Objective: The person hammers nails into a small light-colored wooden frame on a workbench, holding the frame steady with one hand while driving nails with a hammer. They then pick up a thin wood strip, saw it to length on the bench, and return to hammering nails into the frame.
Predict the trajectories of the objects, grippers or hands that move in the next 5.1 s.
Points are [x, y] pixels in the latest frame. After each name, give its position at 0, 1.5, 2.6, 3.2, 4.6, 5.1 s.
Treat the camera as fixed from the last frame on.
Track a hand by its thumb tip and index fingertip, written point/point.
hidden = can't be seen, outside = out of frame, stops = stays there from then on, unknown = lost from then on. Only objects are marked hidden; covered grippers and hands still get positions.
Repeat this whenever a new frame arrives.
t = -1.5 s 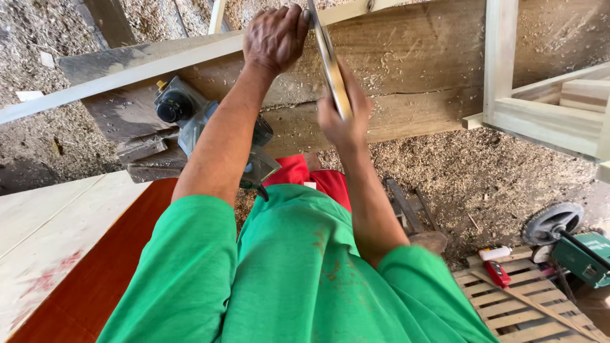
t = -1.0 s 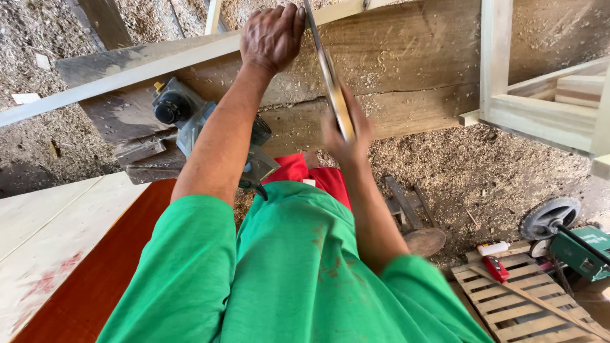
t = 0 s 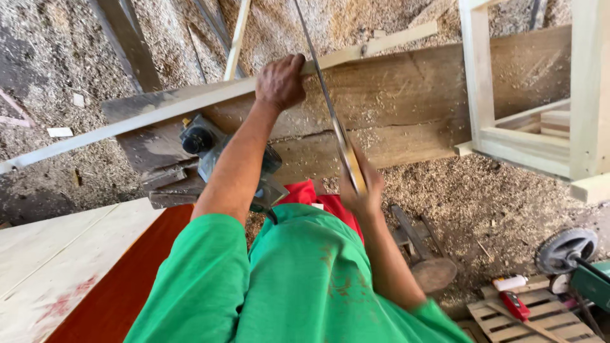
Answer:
hand saw with wooden handle: [329, 100] [338, 131] [327, 97] [329, 100] [329, 105] [333, 108]
long thin wood strip: [157, 115] [167, 113] [182, 107] stops
left hand: [306, 71]/[304, 64] [307, 71]/[303, 65] [341, 67]/[337, 55] [346, 72]/[346, 52] [342, 71]/[360, 39] [348, 70]/[349, 53]
right hand: [343, 160]/[352, 138] [354, 195]/[362, 170] [336, 142]/[343, 114] [334, 137]/[344, 111] [343, 163]/[354, 138] [344, 167]/[355, 145]

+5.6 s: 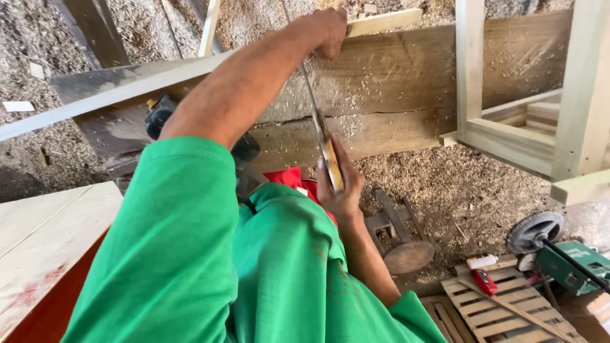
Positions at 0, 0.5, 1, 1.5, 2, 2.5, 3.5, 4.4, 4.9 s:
hand saw with wooden handle: [313, 100] [311, 94] [316, 100] [305, 74] [307, 77] [296, 65] stops
short wood strip: [367, 26] [365, 23] [368, 16] outside [338, 21] [365, 49] [567, 89] outside outside
light-colored wooden frame: [532, 103] [532, 103] [532, 103] [532, 103] [532, 103] [532, 103] outside outside [562, 109]
left hand: [331, 59]/[340, 12] [327, 50]/[333, 26] [326, 49]/[335, 7] [347, 30]/[347, 5] [363, 7]/[368, 8] [354, 73]/[368, 37] [515, 146]/[526, 103] [586, 135]/outside [539, 158]/[552, 133]
right hand: [323, 160]/[336, 134] [326, 164]/[338, 138] [334, 171]/[346, 146] [315, 150]/[327, 119] [312, 122]/[334, 95] [350, 119]/[355, 97] [533, 144]/[584, 128] outside outside

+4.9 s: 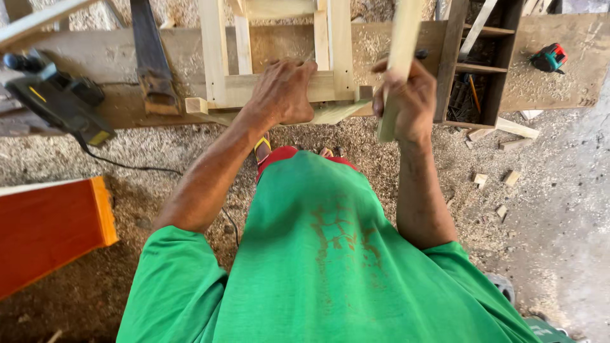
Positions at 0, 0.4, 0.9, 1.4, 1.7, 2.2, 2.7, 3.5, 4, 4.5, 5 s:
short wood strip: [400, 62] [398, 86] [330, 111] [304, 102] [296, 103] [289, 105] [293, 105] [269, 114] [263, 114] [263, 112] [263, 108]
light-colored wooden frame: [278, 52] [278, 77] [279, 82] [280, 109] stops
claw hammer with black handle: [382, 102] [382, 102] [382, 102] [382, 102] [382, 102] [382, 102] [382, 102] [408, 89] [410, 102] [391, 163] [395, 166]
left hand: [295, 104]/[300, 85] [300, 119]/[311, 83] [274, 125]/[280, 93] [257, 120]/[243, 91] [238, 118]/[229, 99] [229, 120]/[217, 105] [274, 132]/[250, 98] [344, 126]/[346, 96] [348, 122]/[323, 100] [353, 121]/[321, 97] [346, 116]/[334, 93]
right hand: [389, 73]/[378, 71] [421, 64]/[397, 56] [308, 121]/[315, 101] [340, 110]/[339, 118] [358, 115]/[371, 97] [345, 110]/[356, 91] [347, 111]/[353, 96] [389, 113]/[423, 97] [401, 100]/[402, 105] [396, 172]/[387, 177] [396, 173]/[388, 172]

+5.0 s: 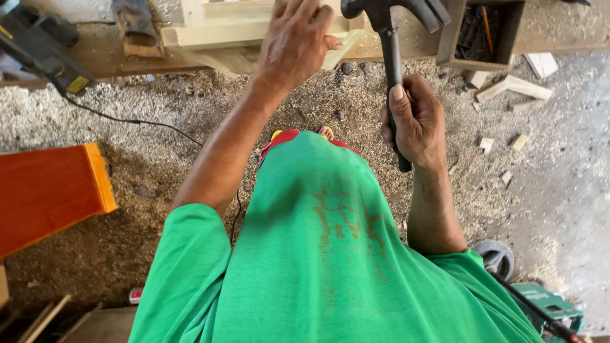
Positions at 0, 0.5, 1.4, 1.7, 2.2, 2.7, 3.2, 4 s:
short wood strip: [250, 33] [266, 24] [279, 31] [272, 31] [273, 32] [260, 30] stops
claw hammer with black handle: [394, 74] [316, 49] [330, 52] [307, 62] [301, 68] [421, 49] outside outside
left hand: [342, 42]/[328, 13] [207, 45]/[197, 3] [207, 47]/[194, 25] [204, 45]/[189, 24] [215, 45]/[195, 21] [345, 79]/[346, 71] [496, 17]/[494, 16] outside
right hand: [396, 88]/[387, 94] [331, 61]/[345, 45] [383, 55]/[382, 45] [359, 71]/[357, 72] [363, 79]/[360, 76] [438, 85]/[420, 85] [582, 97]/[561, 102] [567, 64]/[550, 70]

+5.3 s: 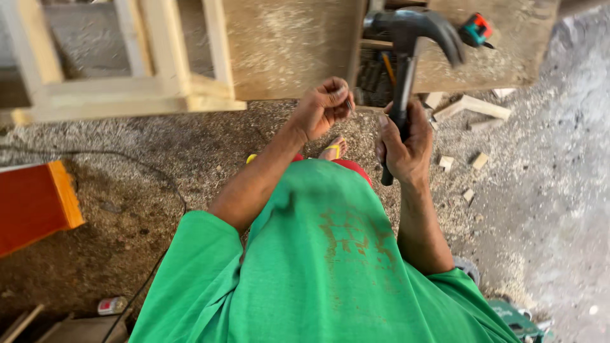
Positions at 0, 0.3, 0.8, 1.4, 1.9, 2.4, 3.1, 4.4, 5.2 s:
short wood strip: [105, 109] [105, 109] [121, 93] [128, 92] [139, 93] [148, 92] [117, 103] [106, 104] [122, 99]
light-colored wooden frame: [119, 57] [119, 57] [182, 72] [173, 72] [164, 79] [153, 87] [87, 107] stops
claw hammer with black handle: [401, 91] [278, 109] [233, 62] [229, 71] [237, 78] [235, 82] [211, 118] [195, 142] [184, 164]
small metal nail: [349, 103] [239, 139] hidden hidden hidden hidden hidden hidden [182, 82]
left hand: [344, 87]/[345, 88] [233, 128]/[234, 129] [54, 93]/[48, 95] [73, 89]/[69, 78] [90, 103]/[65, 86] [86, 102]/[60, 89] [44, 146]/[24, 76] [181, 103]/[185, 103] [193, 78]/[192, 80]
right hand: [382, 114]/[388, 110] [252, 134]/[274, 118] [214, 76]/[225, 65] [207, 86]/[226, 70] [223, 88]/[219, 61] [228, 96]/[217, 71] [183, 114]/[198, 108] [174, 150]/[204, 147] [180, 183]/[206, 189]

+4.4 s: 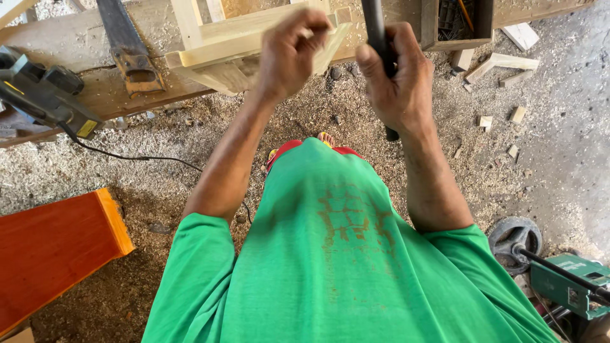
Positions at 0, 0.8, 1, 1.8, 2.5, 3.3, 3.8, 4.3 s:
claw hammer with black handle: [377, 38] [378, 56] [378, 59] [394, 59] [375, 79] [451, 38] [417, 45] [407, 48]
left hand: [322, 31]/[327, 30] [322, 12]/[324, 12] [322, 13]/[322, 17] [320, 16]/[322, 18] unknown
right hand: [360, 48]/[377, 49] [383, 71]/[388, 89] [385, 71]/[390, 88] [409, 66]/[394, 80] [379, 85]/[372, 105] [442, 66]/[426, 80] [428, 79]/[419, 91] [420, 78]/[408, 92]

